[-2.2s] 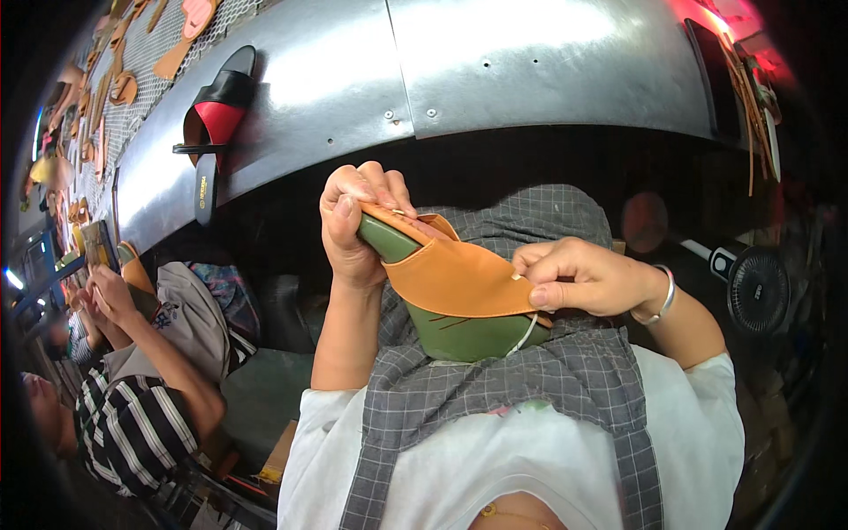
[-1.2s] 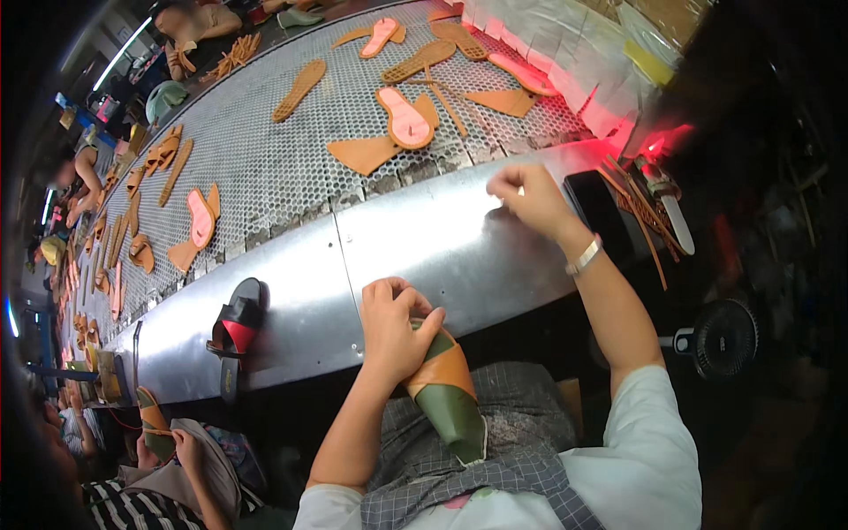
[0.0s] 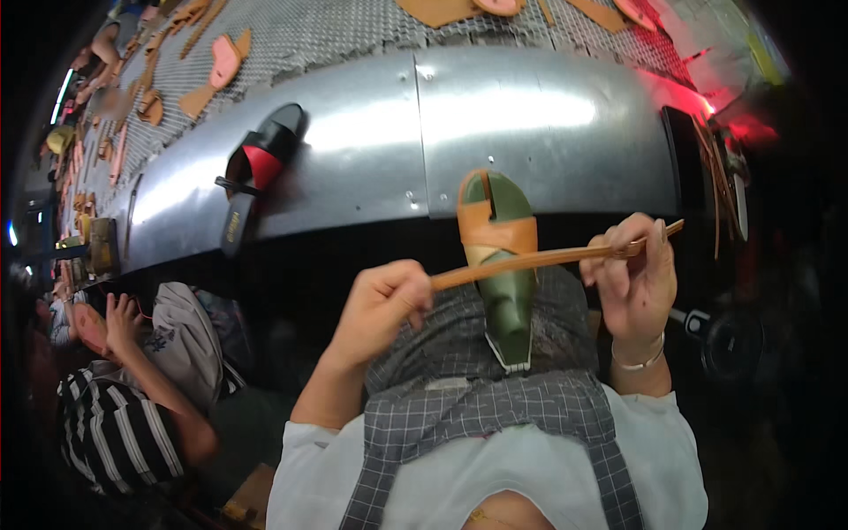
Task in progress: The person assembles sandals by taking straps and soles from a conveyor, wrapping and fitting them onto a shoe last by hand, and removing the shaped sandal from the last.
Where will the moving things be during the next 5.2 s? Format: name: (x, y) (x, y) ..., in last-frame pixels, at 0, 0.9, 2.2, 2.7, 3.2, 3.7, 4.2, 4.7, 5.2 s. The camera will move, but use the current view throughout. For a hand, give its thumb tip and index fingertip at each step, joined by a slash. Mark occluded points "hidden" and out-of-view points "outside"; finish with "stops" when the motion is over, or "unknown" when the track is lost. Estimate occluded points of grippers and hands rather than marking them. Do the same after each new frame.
green shoe last: (504, 272) (547, 315) (442, 330) (412, 333) (451, 288) (476, 279) (478, 281) (472, 263) (452, 295)
tan sandal with pink underside: (496, 232) (547, 272) (449, 305) (421, 309) (446, 279) (478, 275) (482, 277) (444, 256) (275, 143)
thin tan buckle strap: (546, 258) (543, 326) (464, 347) (449, 360) (444, 334) (481, 312) (482, 314) (475, 302) (267, 89)
left hand: (430, 284)/(428, 309) (496, 325)/(492, 320) (356, 279)/(416, 251) (320, 292)/(392, 262) (392, 282)/(393, 232) (453, 264)/(424, 210) (469, 302)/(419, 229) (483, 328)/(445, 221) (231, 139)/(285, 97)
right hand: (660, 223)/(607, 247) (532, 271)/(504, 284) (506, 328)/(512, 335) (476, 343)/(486, 333) (438, 317)/(465, 235) (482, 255)/(483, 225) (480, 306)/(505, 233) (475, 332)/(495, 259) (501, 367)/(460, 286)

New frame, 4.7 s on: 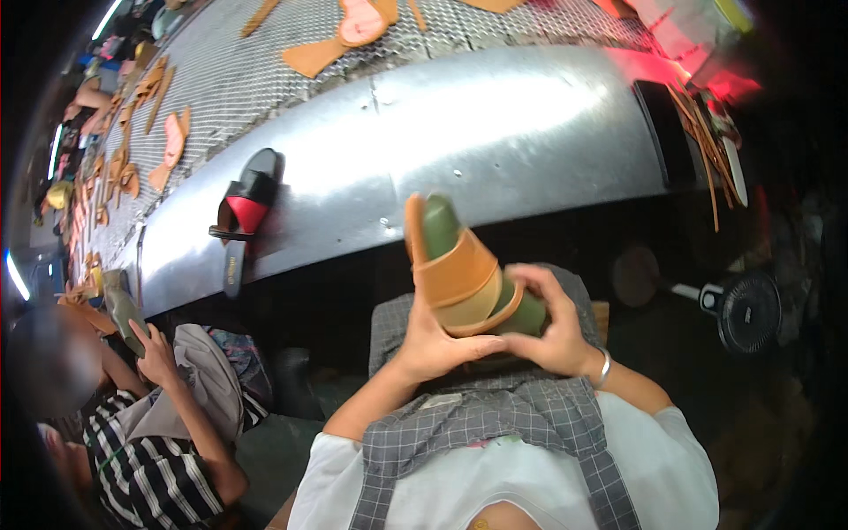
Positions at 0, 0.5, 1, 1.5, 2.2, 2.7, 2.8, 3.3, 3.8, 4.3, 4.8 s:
green shoe last: (484, 278) (468, 314) (558, 130) (562, 130) (586, 132) stops
tan sandal with pink underside: (453, 276) (264, 181) (327, 155) (334, 152) (394, 183) (460, 150) (459, 153) (483, 155) (281, 95) (177, 139) (177, 139)
thin tan buckle strap: (493, 318) (245, 125) (323, 156) (321, 147) (400, 244) (467, 216) (468, 219) (476, 216) (270, 127) hidden hidden
left hand: (505, 344)/(449, 238) (214, 181)/(265, 132) (322, 163)/(355, 148) (331, 159)/(356, 143) (439, 188)/(441, 203) (469, 246)/(488, 214) (458, 259)/(489, 220) (468, 235)/(491, 222) (301, 133)/(300, 127) (245, 133)/(234, 133) (519, 20)/outside
right hand: (497, 350)/(507, 270) (530, 383)/(475, 303) (595, 181)/(604, 126) (598, 178)/(609, 128) (485, 278)/(485, 213) (515, 258)/(502, 243) (513, 266)/(501, 249) (496, 269)/(487, 257) (556, 293)/(532, 247) (635, 109)/(623, 91) (559, 46)/(555, 48)

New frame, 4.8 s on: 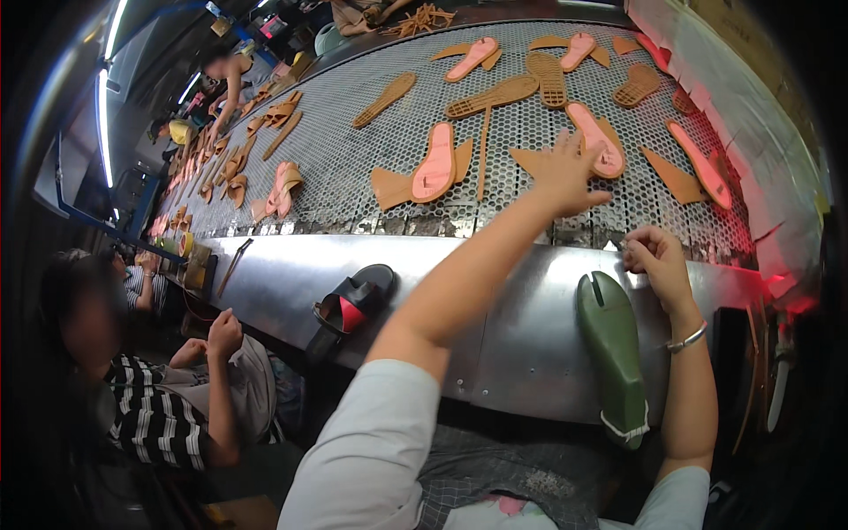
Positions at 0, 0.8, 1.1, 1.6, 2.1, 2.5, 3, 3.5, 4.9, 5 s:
green shoe last: (612, 355) (612, 355) (637, 353) (578, 458) (543, 440) (554, 434) (563, 456) (565, 467) (610, 506) (610, 524)
tan sandal with pink underside: (595, 140) (499, 246) (473, 458) (436, 370) (512, 421) (524, 432) (539, 416) (552, 449) (581, 510) (581, 521)
left hand: (605, 197)/(599, 144) (473, 271)/(458, 223) (471, 463)/(506, 432) (413, 373)/(470, 328) (456, 421)/(515, 376) (531, 434)/(568, 410) (537, 423)/(593, 426) (505, 419)/(522, 427) outside/(595, 451) outside/(617, 495)
right hand: (630, 244)/(627, 242) (663, 248)/(659, 243) (637, 409)/(662, 351) (568, 526)/(585, 482) (534, 524)/(539, 463) (550, 506)/(581, 449) (594, 478)/(593, 464) (624, 453)/(616, 451) (593, 483)/(569, 465) (594, 487)/(582, 465)

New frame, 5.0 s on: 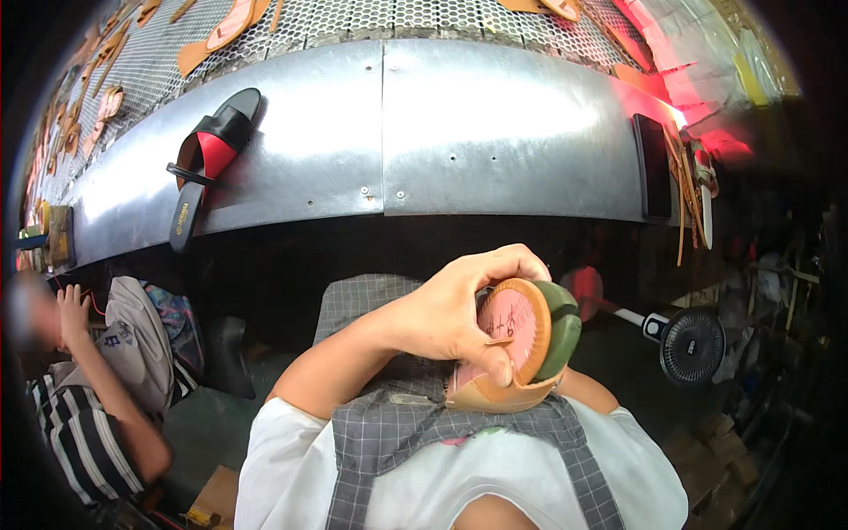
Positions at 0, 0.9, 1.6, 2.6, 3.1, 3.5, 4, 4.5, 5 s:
green shoe last: (550, 342) (563, 333) (556, 358) (416, 367) (418, 357) (422, 361) (461, 280) (461, 278) (479, 271)
tan sandal with pink underside: (510, 344) (534, 324) (564, 327) (434, 355) (414, 330) (420, 347) (453, 245) (455, 245) (473, 239)
thin tan buckle strap: hidden hidden hidden hidden hidden hidden hidden (681, 164) (741, 200)
left hand: (509, 396)/(546, 293) (523, 283)/(515, 233) (488, 375)/(471, 387) (407, 336)/(405, 310) (346, 258)/(362, 266) (385, 296)/(405, 289) (485, 180)/(465, 179) (490, 179)/(467, 184) (520, 167)/(524, 130)
right hand: (509, 300)/(482, 279) (515, 305)/(498, 306) (554, 295)/(534, 320) (463, 338)/(502, 340) (488, 363)/(496, 365) (467, 388)/(446, 355) (565, 174)/(564, 172) (677, 177)/(679, 179) (761, 196)/(765, 176)

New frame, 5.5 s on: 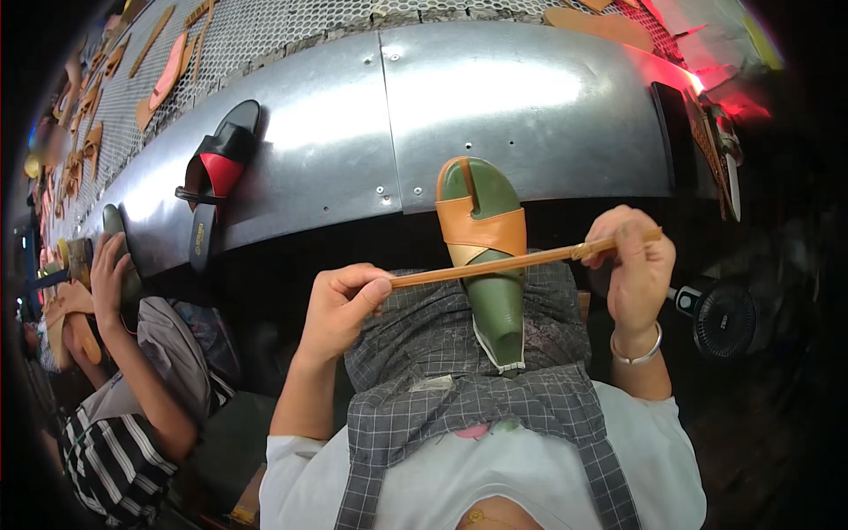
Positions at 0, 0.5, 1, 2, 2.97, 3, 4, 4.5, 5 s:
green shoe last: (488, 262) (497, 266) (569, 316) (598, 370) (407, 338) (407, 339) (472, 282) stops
tan sandal with pink underside: (480, 228) (493, 237) (573, 267) (603, 355) (413, 306) (412, 307) (473, 273) (471, 276) (475, 281)
thin tan buckle strap: (519, 261) (502, 290) (556, 338) (528, 364) (449, 352) (449, 354) (483, 324) (487, 316) (479, 329)
left hand: (389, 286)/(398, 289) (460, 262)/(463, 269) (515, 338)/(512, 331) (530, 394)/(556, 275) (302, 310)/(368, 265) (301, 312)/(369, 267) (446, 267)/(413, 205) (446, 262)/(418, 205) (462, 295)/(415, 226)
right hand: (637, 217)/(600, 240) (529, 255)/(503, 254) (531, 252)/(534, 288) (546, 266)/(537, 297) (481, 329)/(490, 329) (478, 332)/(488, 328) (502, 239)/(475, 221) (466, 327)/(494, 221) (469, 322)/(497, 225)

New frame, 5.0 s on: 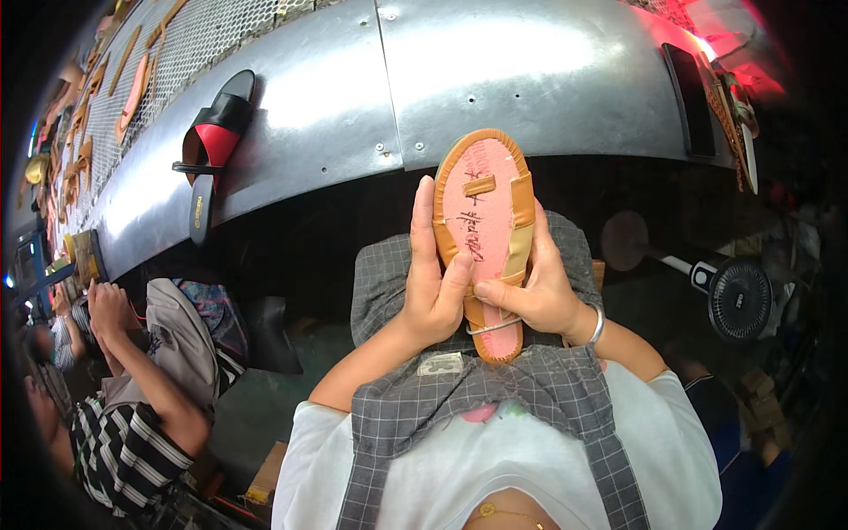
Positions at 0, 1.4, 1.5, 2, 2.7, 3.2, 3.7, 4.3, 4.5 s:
green shoe last: (485, 249) (472, 244) (470, 246) (483, 210) (491, 164) (583, 110) (615, 69) stops
tan sandal with pink underside: (485, 241) (471, 236) (469, 239) (450, 205) (454, 161) (212, 72) (184, 23) stops
thin tan buckle strap: (490, 294) (485, 280) (482, 281) (505, 256) (524, 216) (196, 49) hidden hidden hidden
left hand: (471, 257)/(419, 183) (482, 290)/(397, 183) (481, 294)/(395, 181) (518, 296)/(470, 181) (542, 259)/(463, 128) (217, 62)/(233, 41) outside outside outside
right hand: (479, 287)/(508, 183) (490, 305)/(491, 196) (492, 312)/(483, 198) (504, 324)/(495, 229) (519, 307)/(509, 168) (621, 210)/(635, 113) (603, 3)/outside outside unknown

